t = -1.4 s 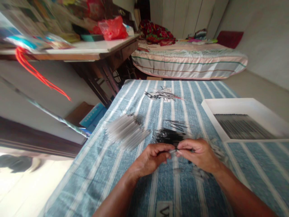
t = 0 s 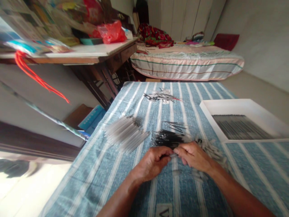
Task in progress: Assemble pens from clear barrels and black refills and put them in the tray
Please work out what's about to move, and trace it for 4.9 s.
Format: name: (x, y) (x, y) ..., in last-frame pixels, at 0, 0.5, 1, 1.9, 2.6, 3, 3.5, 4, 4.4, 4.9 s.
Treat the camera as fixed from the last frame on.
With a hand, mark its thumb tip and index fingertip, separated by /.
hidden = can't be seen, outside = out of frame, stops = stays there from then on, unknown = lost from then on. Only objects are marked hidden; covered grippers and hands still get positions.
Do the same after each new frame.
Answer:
clear pen barrel: (171, 156) (171, 155) (170, 154) (158, 139) (148, 140) (145, 139) (150, 141) (151, 141) (154, 142) (158, 142)
translucent pen cap: (177, 172) (177, 172) (177, 172) (177, 172) (177, 172) (177, 172) (175, 172) (174, 154) (172, 152) (172, 147)
left hand: (170, 159)/(175, 160) (170, 158)/(174, 159) (169, 158)/(173, 157) (160, 142)/(158, 145) (148, 132)/(143, 135) (145, 131)/(140, 133) (151, 133)/(146, 135) (149, 134)/(145, 135) (150, 135)/(146, 136) (154, 136)/(152, 136)
right hand: (174, 151)/(181, 161) (174, 151)/(182, 160) (174, 151)/(178, 157) (177, 150)/(179, 153) (180, 154)/(178, 154) (180, 150)/(180, 151) (176, 174)/(178, 175) (174, 157)/(173, 155) (171, 155)/(172, 154) (172, 151)/(172, 149)

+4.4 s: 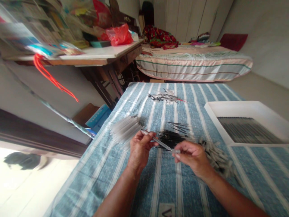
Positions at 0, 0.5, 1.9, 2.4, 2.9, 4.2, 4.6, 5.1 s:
clear pen barrel: (158, 141) (162, 141) (253, 121) (251, 124) hidden hidden hidden hidden
clear pen barrel: hidden hidden hidden hidden (145, 136) (159, 141) (161, 144) (163, 149)
black pen refill: hidden hidden hidden hidden hidden (171, 148) (176, 141) (176, 144)
right hand: (175, 155)/(175, 154) (175, 150)/(176, 149) (259, 125)/(256, 125) (255, 126)/(258, 127) (249, 125)/(249, 129) (184, 153)/(181, 155) (189, 143)/(187, 146) (190, 147)/(185, 149)

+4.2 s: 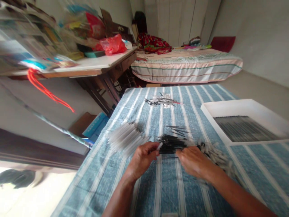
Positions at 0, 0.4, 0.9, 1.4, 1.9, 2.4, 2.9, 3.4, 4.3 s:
clear pen barrel: (158, 147) (160, 150) (163, 155) (168, 154) (162, 146) (169, 153) (174, 161) stops
black pen refill: (171, 153) (175, 146) (175, 148) (179, 146) hidden hidden hidden hidden hidden
black pen tip: hidden hidden hidden hidden (191, 155) (188, 158) (184, 155) (183, 156) (179, 160)
left hand: (160, 153)/(163, 149) (160, 154)/(164, 153) (162, 158)/(168, 157) (169, 159)/(172, 159) (165, 151)/(164, 147) (171, 160)/(171, 155) (176, 167)/(177, 165) (176, 168)/(178, 165) (177, 167)/(178, 169)
right hand: (184, 158)/(182, 160) (189, 147)/(187, 150) (190, 150)/(185, 154) (181, 152)/(178, 153) (197, 159)/(199, 167) (190, 160)/(189, 162) (183, 160)/(185, 157) (183, 159)/(184, 157) (179, 162)/(178, 161)

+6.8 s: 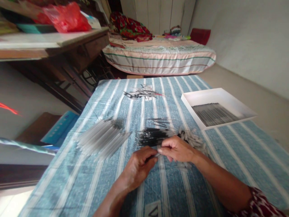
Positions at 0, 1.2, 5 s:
clear pen barrel: (157, 155) (137, 148) hidden
left hand: (158, 158)/(162, 159) (134, 140)/(131, 143) (121, 146)/(121, 150)
right hand: (158, 152)/(169, 159) (165, 165)/(166, 169) (200, 119)/(200, 122)

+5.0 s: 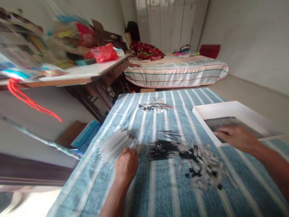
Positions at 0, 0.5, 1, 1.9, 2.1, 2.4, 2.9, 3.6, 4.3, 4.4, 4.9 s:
clear pen barrel: (137, 149) (139, 149) (149, 151) (156, 156) (157, 156) (153, 153) (154, 155) (159, 158) (155, 154) (156, 154) (151, 157)
black pen refill: hidden (164, 158) (166, 153) (170, 147) (168, 147) (171, 141) (170, 145) (168, 148) hidden hidden hidden
black pen tip: hidden hidden hidden hidden hidden hidden hidden hidden (178, 143) (179, 142) (162, 164)
left hand: (136, 154)/(136, 158) (139, 156)/(140, 158) (144, 157)/(146, 156) (150, 161)/(153, 160) (151, 161)/(155, 159) (148, 159)/(151, 158) (149, 160)/(152, 160) (158, 164)/(161, 161) (157, 161)/(158, 159) (158, 161)/(159, 160) (160, 162)/(159, 160)
right hand: (216, 133)/(216, 137) (174, 161)/(174, 165) (179, 153)/(177, 156) (181, 144)/(179, 147) (177, 144)/(176, 147) (186, 139)/(185, 142) (187, 142)/(184, 145) (172, 154)/(171, 159) (181, 143)/(181, 147) (180, 144)/(180, 148) (161, 169)/(159, 170)

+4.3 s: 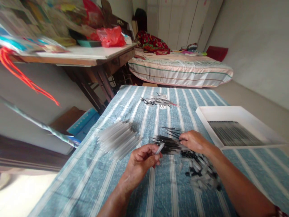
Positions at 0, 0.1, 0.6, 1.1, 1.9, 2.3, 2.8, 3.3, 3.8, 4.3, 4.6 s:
clear pen barrel: (159, 149) (160, 149) (154, 151) (153, 153) (165, 156) (166, 158) (166, 161) stops
black pen tip: (180, 140) (181, 140) (165, 160) (163, 163) (171, 153) (170, 156) (170, 159) hidden hidden hidden hidden
left hand: (162, 156)/(161, 155) (162, 157)/(162, 155) (164, 158)/(162, 156) (166, 161)/(161, 159) (168, 161)/(171, 165) (168, 163)/(169, 168) (168, 164)/(163, 175) stops
right hand: (183, 141)/(182, 145) (182, 142)/(182, 145) (164, 165)/(162, 165) (165, 164)/(163, 168) (173, 155)/(171, 156) (173, 157)/(172, 159) (172, 160)/(171, 163) (170, 160)/(173, 167) (167, 161)/(173, 168) stops

